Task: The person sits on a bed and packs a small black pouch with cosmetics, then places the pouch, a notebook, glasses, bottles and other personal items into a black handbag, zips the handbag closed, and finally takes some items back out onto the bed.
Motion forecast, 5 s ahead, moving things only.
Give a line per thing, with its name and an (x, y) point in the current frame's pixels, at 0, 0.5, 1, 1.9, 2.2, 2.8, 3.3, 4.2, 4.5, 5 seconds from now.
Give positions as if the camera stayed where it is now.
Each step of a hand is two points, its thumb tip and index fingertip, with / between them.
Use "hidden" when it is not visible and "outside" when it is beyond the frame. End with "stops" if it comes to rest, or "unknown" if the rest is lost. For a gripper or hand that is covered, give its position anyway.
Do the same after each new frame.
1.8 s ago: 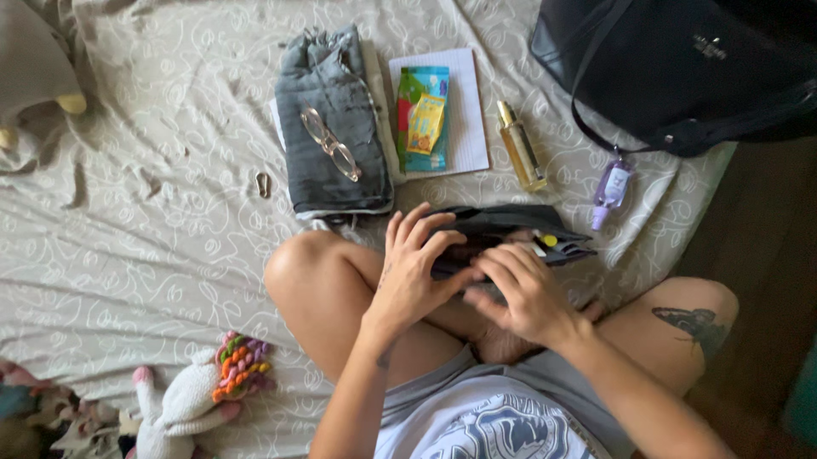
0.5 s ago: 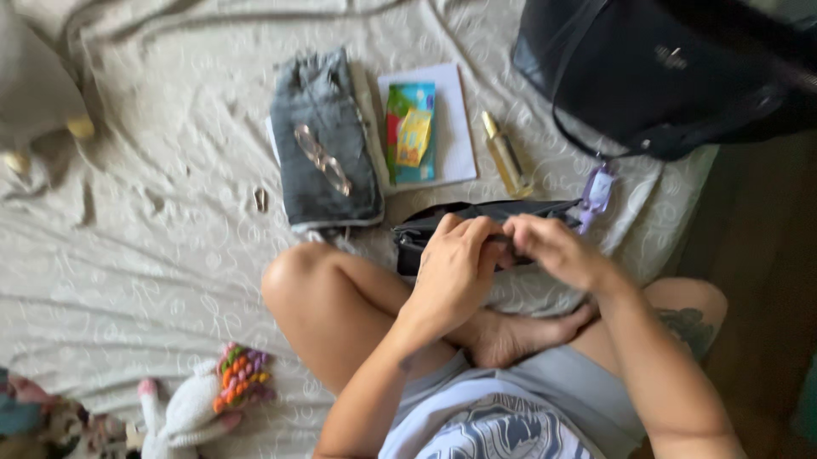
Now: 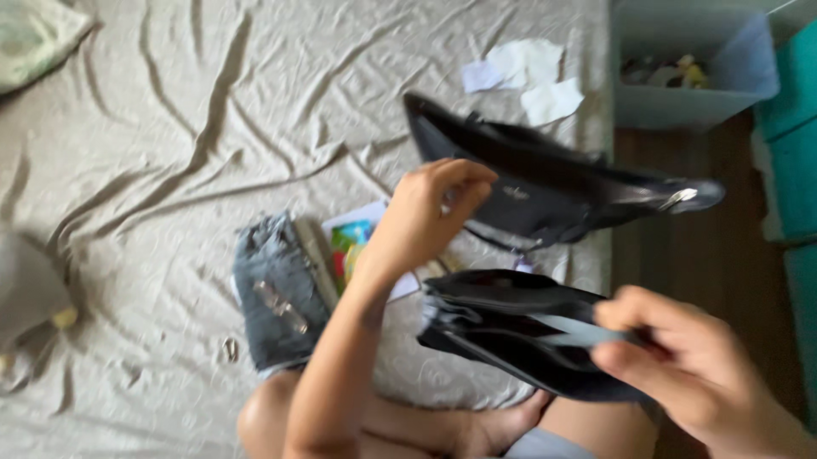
small black pouch: (530, 331) (682, 256) (513, 109) (521, 178) (515, 186) (500, 195) (490, 201) (540, 198) stops
black handbag: (543, 179) (491, 157) (547, 216) (522, 174) (529, 178) (524, 221) (528, 211) (533, 202) (523, 194) (538, 195)
amber perfume bottle: (434, 269) (434, 269) (434, 269) (434, 269) (434, 269) (434, 269) (434, 269) (446, 284) (545, 282) (456, 189)
left hand: (480, 194)/(486, 180) (464, 213)/(486, 129) (479, 229)/(478, 139) (459, 228)/(421, 141) (473, 228)/(437, 141) (477, 287)/(478, 286) (478, 276)/(479, 277) (441, 252)/(458, 239) (440, 248)/(455, 232) (452, 247)/(458, 223)
right hand: (604, 352)/(629, 350) outside (715, 45)/(706, 80) (542, 160)/(560, 156) (550, 166)/(556, 154) (503, 239)/(481, 222) (504, 215)/(495, 200) (430, 284)/(433, 262) (542, 312)/(543, 267) (454, 204)/(454, 169)

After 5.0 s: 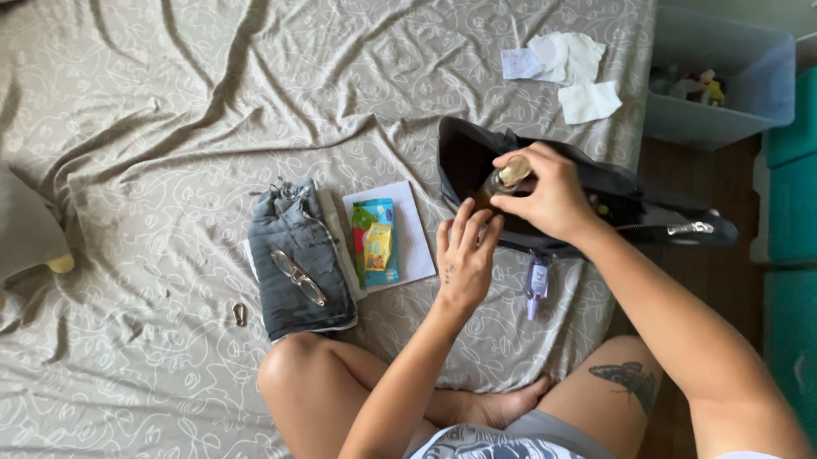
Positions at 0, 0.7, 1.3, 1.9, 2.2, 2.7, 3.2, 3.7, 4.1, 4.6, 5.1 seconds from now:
black handbag: (568, 198) (568, 185) (552, 181) (552, 181) (552, 181) (552, 181) (552, 181) (554, 181) (559, 168) (574, 172) (571, 196)
clear pink-framed glasses: (299, 277) (299, 277) (299, 277) (325, 260) (421, 254) (522, 245) (632, 253) (689, 209) (613, 144) (546, 96) (531, 146)
left hand: (487, 240)/(497, 217) (496, 246)/(506, 222) (367, 228)/(360, 219) (341, 257)/(340, 251) (440, 257)/(429, 246) (489, 218)/(501, 212) (593, 228)/(606, 248) (527, 117)/(535, 119) (533, 86)/(551, 84) (523, 78)/(549, 64) (461, 171)/(507, 116)
right hand: (497, 197)/(501, 162) (492, 144)/(496, 145) (475, 194)/(481, 171) (377, 309)/(374, 293) (438, 278)/(441, 263) (552, 258)/(552, 244) (644, 265)/(650, 252) (729, 223)/(724, 202) (642, 129)/(643, 110) (560, 93)/(563, 80) (542, 148)/(541, 133)

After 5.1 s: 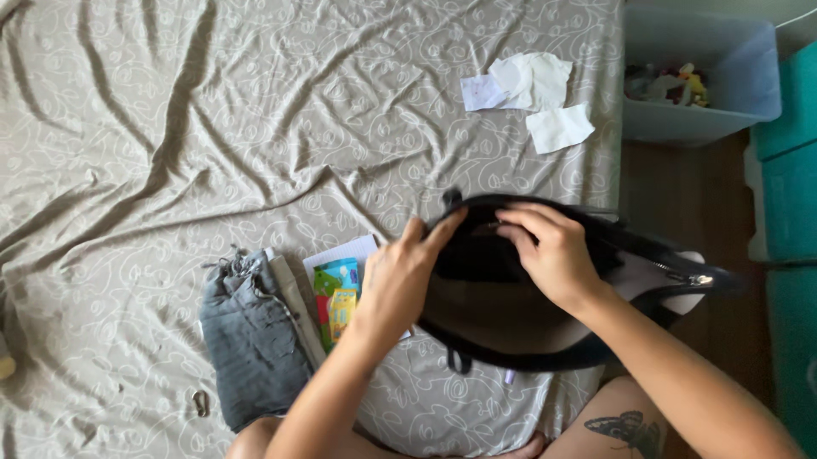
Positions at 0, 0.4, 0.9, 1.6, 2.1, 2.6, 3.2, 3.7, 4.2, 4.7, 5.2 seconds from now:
black handbag: (543, 283) (537, 291) (543, 308) (525, 328) (527, 341) (527, 341) (527, 341) (530, 291) (540, 287) (533, 311) (537, 309)
amber perfume bottle: hidden (458, 316) (453, 327) (435, 294) (423, 272) (411, 293) stops
small yellow packet: (342, 314) (342, 314) (342, 314) (342, 314) (342, 314) (354, 309) (488, 415) (485, 250) (480, 274) stops
blue cartoon wipes pack: (337, 300) (337, 300) (337, 300) (337, 300) (337, 300) (337, 300) (337, 300) (337, 300) (337, 300) (342, 301) (350, 349)
left hand: (412, 265)/(457, 202) (409, 295)/(445, 226) (402, 304)/(431, 239) (401, 318)/(429, 264) (358, 325)/(350, 296) (368, 315)/(346, 302) (446, 388)/(442, 364) (414, 274)/(440, 222) (423, 287)/(442, 227) (420, 332)/(407, 290) (420, 325)/(410, 279)
right hand: (505, 227)/(502, 211) (495, 243)/(479, 234) (479, 319)/(471, 307) (445, 294)/(453, 291) (443, 273)/(439, 264) (376, 441)/(373, 425) (525, 365)/(530, 342) (511, 233)/(511, 233) (507, 242)/(495, 228) (374, 329)/(378, 313) (382, 352)/(389, 324)

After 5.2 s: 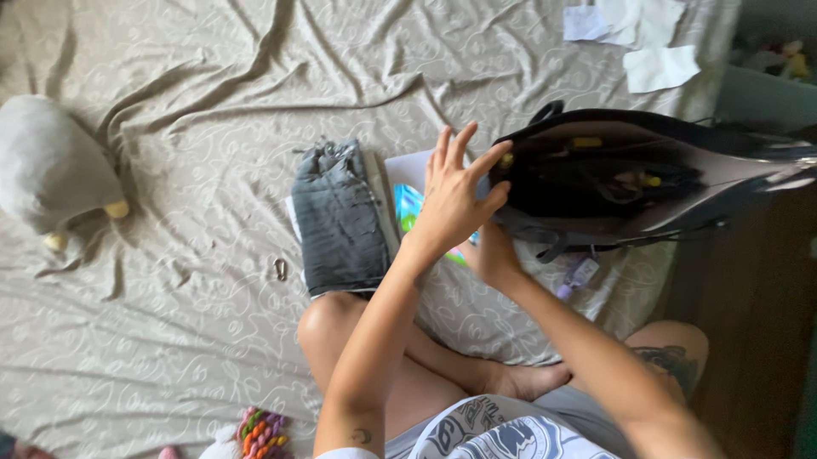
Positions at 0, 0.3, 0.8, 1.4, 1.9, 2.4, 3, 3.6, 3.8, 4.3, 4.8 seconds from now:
small black pouch: (619, 186) (619, 186) (619, 186) (619, 186) (619, 186) (619, 186) (619, 186) (619, 186) (619, 186) (630, 187) (639, 189)
black handbag: (619, 179) (618, 175) (604, 181) (576, 192) (584, 195) (606, 194) (617, 168) stops
blue cartoon wipes pack: (428, 221) (591, 248) (607, 173) (619, 119) hidden hidden (625, 134) stops
white lined notebook: (415, 179) (415, 179) (415, 179) (415, 179) (415, 179) (415, 179) (435, 197) (431, 201) (419, 201) (652, 199) outside
left hand: (504, 191)/(507, 143) (494, 198)/(500, 144) (490, 217)/(496, 137) (569, 180)/(571, 164) (548, 181)/(548, 177) (585, 171)/(603, 151) (447, 264)/(444, 247) (450, 268)/(447, 252) (432, 256)/(401, 233) (545, 238)/(549, 224) (597, 201)/(596, 176)
right hand: (450, 235)/(459, 213) (618, 268)/(619, 243) (611, 146)/(615, 146) (634, 127)/(634, 129) (593, 155)/(592, 155) (614, 172)/(616, 142) (438, 241)/(482, 215) (438, 209)/(447, 203) (438, 217)/(443, 206) (672, 254)/(673, 224) outside

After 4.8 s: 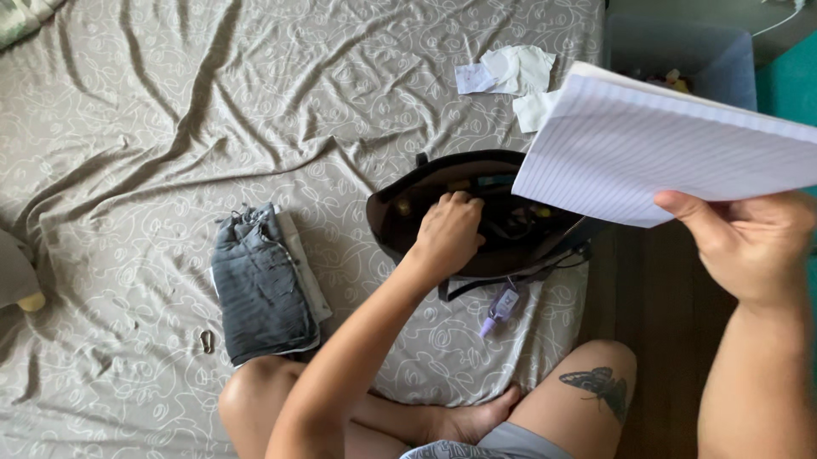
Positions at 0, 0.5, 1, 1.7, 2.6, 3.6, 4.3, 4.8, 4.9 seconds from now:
black handbag: (479, 219) (498, 211) (501, 206) (505, 220) (504, 227) (479, 219) stops
white lined notebook: (657, 150) (562, 182) (498, 184) (506, 193) (502, 193) (496, 206) stops
folded dark gray garment: (262, 286) (262, 286) (262, 286) (262, 286) (262, 286) (285, 266) (376, 346) (590, 264) (638, 226)
left hand: (479, 238)/(475, 216) (459, 261)/(469, 222) (452, 269)/(477, 232) (468, 239)/(464, 232) (450, 219)/(450, 217) (274, 303)/(248, 310) (325, 360)/(320, 335) (425, 299)/(428, 278) (464, 263)/(465, 237)
right hand: (666, 188)/(677, 174) (589, 182)/(585, 172) (554, 177)/(535, 167) (548, 189)/(545, 187) (542, 188)/(542, 191) (319, 330)/(313, 301) (373, 304)/(352, 292) (613, 300)/(625, 253) (681, 256)/(701, 205)

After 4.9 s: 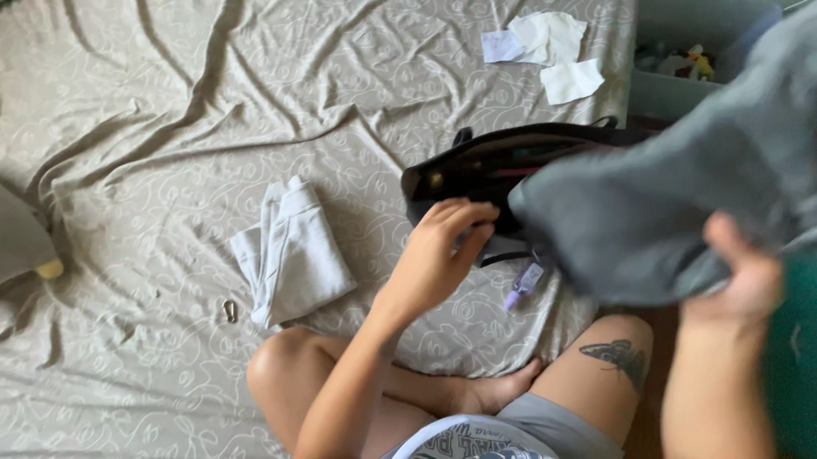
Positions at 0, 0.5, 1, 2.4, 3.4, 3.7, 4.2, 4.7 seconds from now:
small black pouch: (530, 198) (524, 215) (556, 186) stops
black handbag: (504, 179) (501, 216) (535, 225) (501, 186) (506, 193) (505, 218) (562, 192) (553, 219)
folded dark gray garment: (670, 191) (682, 124) (524, 246) (513, 216) (557, 230) (546, 238) (530, 227) (516, 219)
folded white garment: (291, 255) (291, 255) (291, 255) (314, 244) (735, 116) (736, 82) (557, 201) (516, 238)
left hand: (491, 229)/(491, 204) (507, 277)/(478, 273) (479, 287)/(452, 261) (318, 321)/(310, 313) (536, 212)/(542, 211) (513, 252)/(507, 254) (493, 248)/(491, 244) (468, 241)/(466, 231)
right hand: (717, 220)/(739, 169) (722, 149)/(728, 105) (589, 253)/(578, 257) (335, 257)/(374, 223) (744, 187)/(785, 111) (707, 151)/(709, 106) (600, 235)/(573, 227) (573, 252)/(543, 247)

